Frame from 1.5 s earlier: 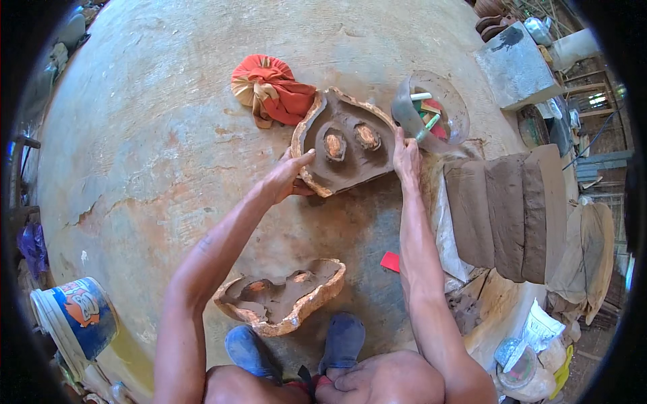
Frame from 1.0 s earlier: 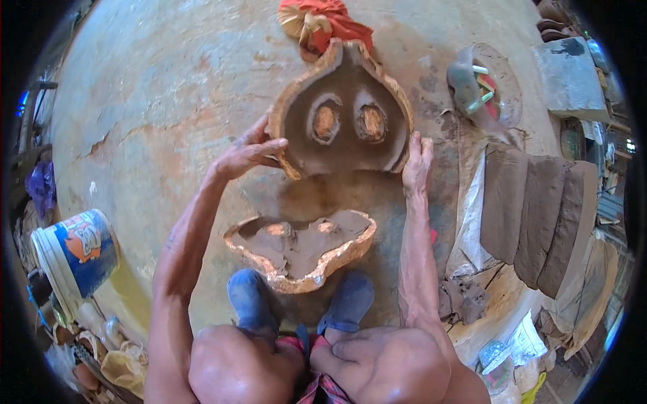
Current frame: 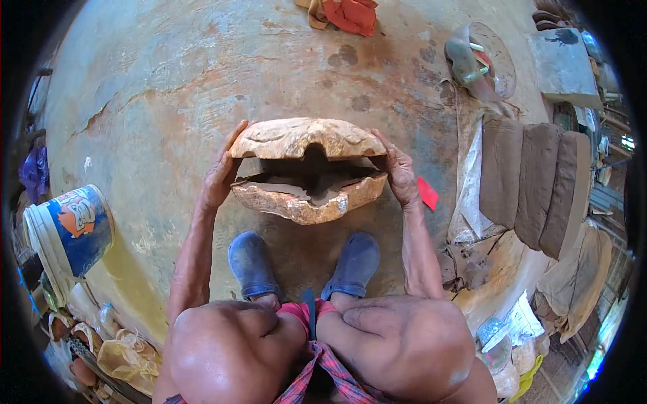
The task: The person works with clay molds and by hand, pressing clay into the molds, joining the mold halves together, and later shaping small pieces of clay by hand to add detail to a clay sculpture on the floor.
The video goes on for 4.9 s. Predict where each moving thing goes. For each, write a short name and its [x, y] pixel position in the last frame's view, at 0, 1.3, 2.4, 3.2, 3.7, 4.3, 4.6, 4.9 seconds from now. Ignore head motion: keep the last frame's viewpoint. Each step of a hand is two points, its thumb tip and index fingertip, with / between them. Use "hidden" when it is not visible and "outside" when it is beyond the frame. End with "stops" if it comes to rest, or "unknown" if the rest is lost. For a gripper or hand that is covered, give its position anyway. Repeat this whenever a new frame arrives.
clay-lined plaster mold half: [308, 139] [309, 155] [308, 167] [314, 170] [312, 161] [317, 160] [313, 160] [317, 155]
left hand: [227, 153]/[246, 123] [208, 178]/[244, 139] [311, 214]/[298, 153] [319, 202]/[312, 140] [313, 195]/[309, 153] [307, 212]/[279, 143] [303, 209]/[273, 143] [286, 209]/[254, 140]
right hand: [390, 149]/[372, 131] [406, 169]/[373, 141] [315, 244]/[340, 152] [295, 231]/[321, 151] [292, 224]/[322, 153] [325, 206]/[356, 141] [328, 217]/[353, 146] [345, 211]/[360, 144]

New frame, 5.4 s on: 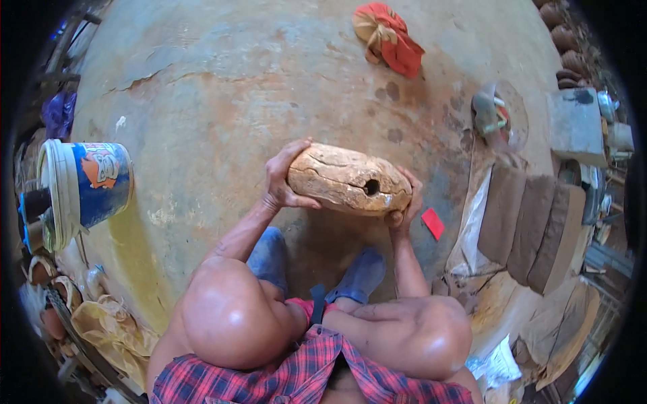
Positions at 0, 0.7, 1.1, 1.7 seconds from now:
clay-lined plaster mold half: [352, 167] [334, 208] hidden hidden
clay-lined plaster mold half: [346, 194] [341, 156] stops
left hand: [322, 205]/[307, 143] [322, 122]/[306, 134] [318, 123]/[298, 136] [315, 127]/[299, 136]
right hand: [393, 216]/[401, 170] [389, 134]/[388, 151] [391, 139]/[387, 161] [384, 125]/[391, 136]

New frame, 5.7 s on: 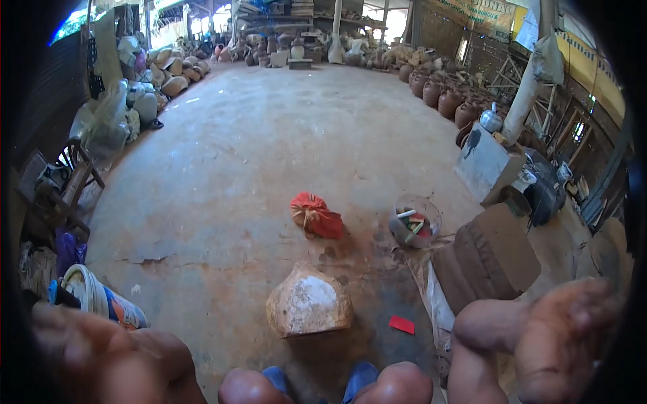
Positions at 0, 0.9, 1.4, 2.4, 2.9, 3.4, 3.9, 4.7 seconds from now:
clay-lined plaster mold half: [308, 301] [306, 309] [302, 284] [309, 277] stops
right hand: [527, 393]/[566, 344] [332, 310]/[348, 301] [326, 269]/[332, 259] [410, 335]/[411, 337] [452, 369]/[484, 359] [458, 362]/[470, 360] [457, 365]/[464, 369] [457, 368]/[460, 369]

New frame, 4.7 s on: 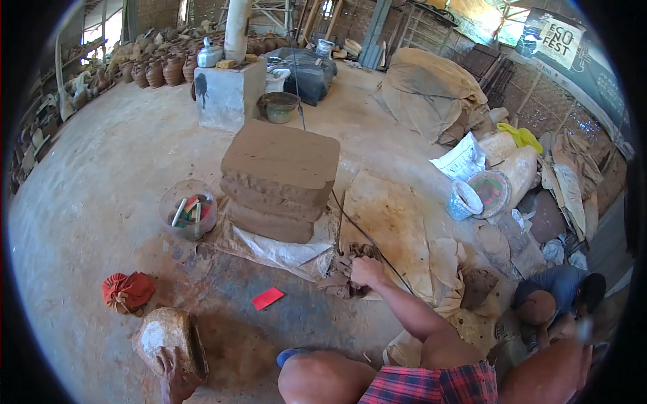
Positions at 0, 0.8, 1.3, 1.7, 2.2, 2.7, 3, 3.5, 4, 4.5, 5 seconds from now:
small roll of clay: hidden hidden hidden hidden [237, 303] [241, 299] [239, 291] [215, 317] [227, 337] [145, 367] [166, 349]
small torn piece of clay: hidden hidden hidden hidden hidden hidden hidden hidden hidden [232, 330] [214, 353]
left hand: [206, 382]/[173, 349] [212, 287]/[229, 274] [211, 306]/[228, 281] [180, 313]/[191, 281] [193, 323]/[187, 268] [194, 315]/[197, 269] [199, 310]/[206, 267] [182, 302]/[183, 288] [177, 336]/[186, 328] [137, 352]/[143, 357] [170, 343]/[163, 344]
right hand: [355, 274]/[359, 270] [245, 336]/[239, 302] [225, 328]/[214, 286] [212, 341]/[193, 287] [215, 307]/[211, 259] [219, 308]/[216, 261] [223, 297]/[221, 253] [230, 311]/[224, 279] [224, 342]/[220, 335] [232, 336]/[225, 328] [210, 357]/[208, 354]

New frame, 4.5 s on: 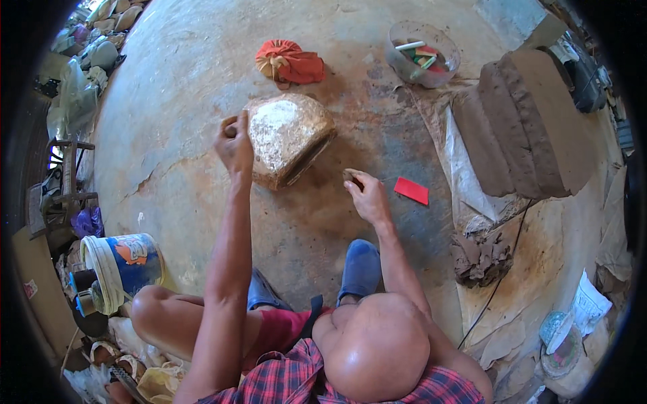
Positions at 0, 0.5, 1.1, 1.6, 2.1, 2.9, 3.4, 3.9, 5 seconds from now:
small roll of clay: [231, 131] [272, 133] [267, 138] [268, 136] [265, 138] [261, 137] [268, 122] [369, 182] [391, 163]
small torn piece of clay: [351, 177] [310, 175] hidden hidden hidden hidden hidden hidden hidden
left hand: [239, 113]/[239, 122] [282, 131]/[273, 127] [280, 133]/[272, 133] [278, 129]/[272, 132] [277, 132]/[270, 134] [273, 134]/[267, 136] [278, 120]/[278, 116] [345, 181]/[359, 183] [328, 187]/[332, 188]
right hand: [346, 182]/[347, 169] [303, 175]/[305, 170] [284, 203]/[280, 187] [280, 202]/[277, 188] [273, 207]/[274, 194] [268, 209]/[276, 206] [324, 184]/[332, 163] [358, 189]/[362, 173] [380, 170]/[382, 162]

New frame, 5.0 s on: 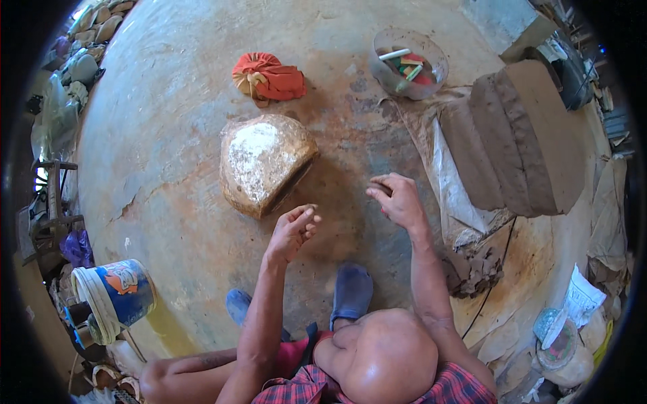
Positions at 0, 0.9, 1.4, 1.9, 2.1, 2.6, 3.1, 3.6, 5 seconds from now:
small roll of clay: [380, 187] [344, 138] [299, 110] [294, 115] [297, 114] [297, 116] [297, 116] [296, 118] [301, 124]
left hand: [316, 213]/[320, 213] [305, 171]/[304, 167] [315, 179]/[302, 171] [325, 178]/[305, 165] [327, 181]/[309, 169] [323, 182]/[329, 179] [325, 182]/[327, 186] [320, 176]/[326, 174] [334, 174]/[320, 159]
right hand: [368, 195]/[371, 185] [330, 140]/[334, 132] [287, 111]/[291, 106] [285, 115]/[289, 111] [287, 114]/[292, 110] [291, 116]/[297, 111] [292, 117]/[298, 112] [291, 116]/[297, 111] [310, 124]/[317, 118]

